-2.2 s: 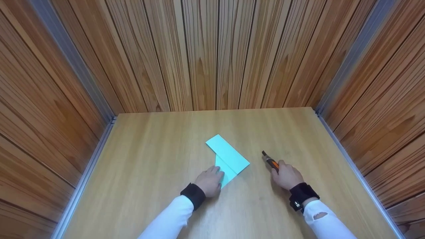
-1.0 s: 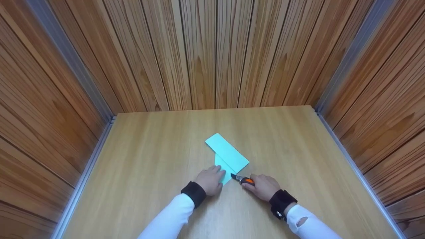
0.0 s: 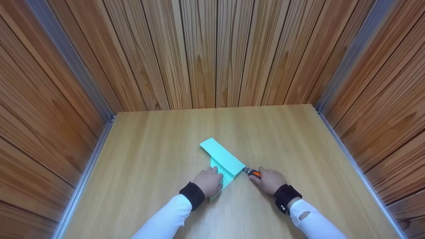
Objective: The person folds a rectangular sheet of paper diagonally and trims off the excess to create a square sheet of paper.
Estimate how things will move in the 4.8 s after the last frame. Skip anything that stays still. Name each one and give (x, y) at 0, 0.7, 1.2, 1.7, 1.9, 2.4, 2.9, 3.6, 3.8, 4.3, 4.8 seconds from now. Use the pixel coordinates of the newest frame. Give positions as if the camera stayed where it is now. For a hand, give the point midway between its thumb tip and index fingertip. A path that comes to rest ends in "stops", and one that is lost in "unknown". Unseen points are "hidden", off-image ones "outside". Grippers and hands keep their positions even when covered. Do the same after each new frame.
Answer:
left hand: (224, 182) (231, 180) (232, 179) (231, 180) (232, 181) (227, 180) (227, 170) stops
right hand: (258, 177) (258, 177) (258, 177) (261, 177) (260, 179) (254, 185) (255, 185) (253, 184) (252, 183) (251, 182) (250, 180)

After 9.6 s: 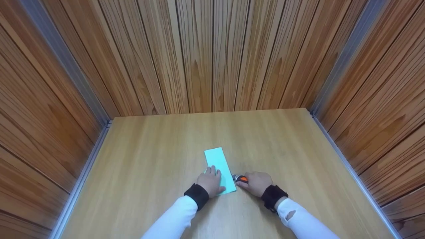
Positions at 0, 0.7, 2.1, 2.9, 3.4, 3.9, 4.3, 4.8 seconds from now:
black and orange utility knife: (244, 179) (243, 176) (240, 173) (241, 171) (240, 171) (240, 170) stops
right hand: (246, 184) (245, 182) (243, 178) (243, 176) (241, 174) stops

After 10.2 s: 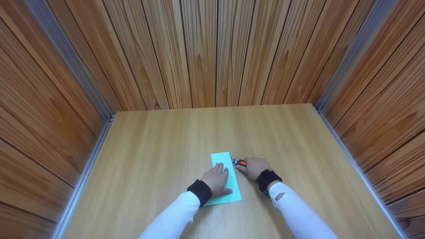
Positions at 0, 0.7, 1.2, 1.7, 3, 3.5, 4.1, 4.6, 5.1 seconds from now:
black and orange utility knife: (242, 163) (241, 162) (242, 162) (242, 162) (250, 157) (278, 155) (292, 158) (289, 158) (294, 166)
left hand: (233, 180) (233, 181) (233, 182) (233, 182) (233, 182) (234, 178) (235, 173) (220, 175) (215, 180)
right hand: (244, 167) (243, 166) (244, 166) (244, 166) (253, 158) (283, 160) (296, 163) (292, 159) (253, 158)

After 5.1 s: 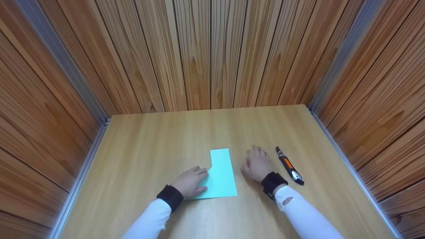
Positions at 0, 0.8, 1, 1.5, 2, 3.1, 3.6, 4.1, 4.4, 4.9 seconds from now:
mint green paper sheet: (213, 181) (213, 181) (213, 181) (213, 181) (213, 181) (213, 181) (218, 177) (214, 172) (212, 168) (216, 163)
mint green paper strip: (223, 171) (225, 167) (227, 167) (239, 165) (254, 166) (258, 166) stops
left hand: (211, 181) (217, 183) (218, 183) (218, 184) (217, 184) (210, 183) (210, 183) (205, 168) (205, 164) (203, 167)
right hand: (248, 158) (222, 176) (224, 175) (236, 172) (250, 171) (236, 170) (233, 171) (238, 164) (237, 164) (241, 163)

